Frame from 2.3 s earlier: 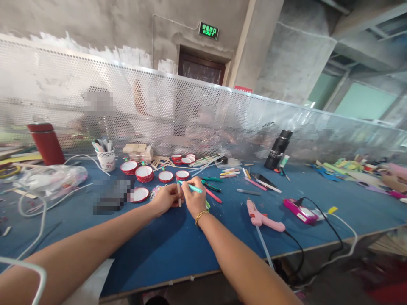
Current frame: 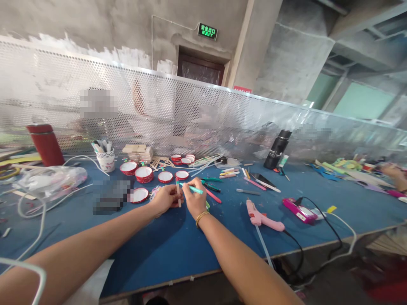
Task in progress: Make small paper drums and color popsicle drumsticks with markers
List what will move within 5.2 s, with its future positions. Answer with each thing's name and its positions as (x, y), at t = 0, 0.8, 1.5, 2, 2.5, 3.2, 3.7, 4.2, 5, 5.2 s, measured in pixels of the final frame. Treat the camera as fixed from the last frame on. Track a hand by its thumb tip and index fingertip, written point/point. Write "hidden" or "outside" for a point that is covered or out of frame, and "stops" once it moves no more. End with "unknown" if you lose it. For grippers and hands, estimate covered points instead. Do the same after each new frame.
left hand: (188, 198)/(181, 195) (188, 197)/(181, 194) (188, 197)/(181, 194) (188, 197)/(181, 194) (188, 197)/(181, 195) (187, 197)/(181, 195) (189, 198)/(183, 199) (185, 199)/(183, 202) (182, 202)/(183, 206) (182, 203)/(182, 207)

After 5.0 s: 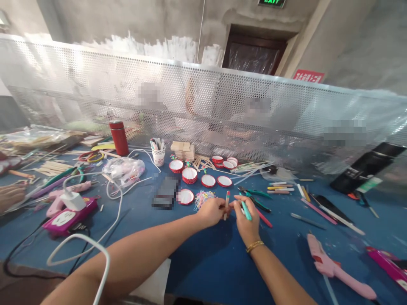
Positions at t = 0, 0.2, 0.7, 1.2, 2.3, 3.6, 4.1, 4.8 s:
left hand: (227, 210)/(228, 214) (227, 211)/(227, 215) (234, 209)/(229, 209) (238, 210)/(228, 208) stops

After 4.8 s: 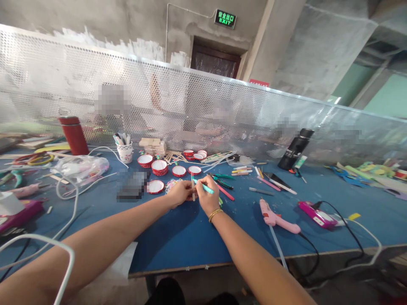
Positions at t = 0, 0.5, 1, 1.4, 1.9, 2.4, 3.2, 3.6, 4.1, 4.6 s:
right hand: (199, 182)/(200, 186) (199, 182)/(198, 186) (200, 182)/(200, 185) (198, 182)/(198, 186) (200, 180)/(201, 183) (201, 180)/(202, 181) (204, 177)/(204, 178) (204, 177)/(205, 179) (204, 179)/(205, 180) (200, 181)/(202, 187)

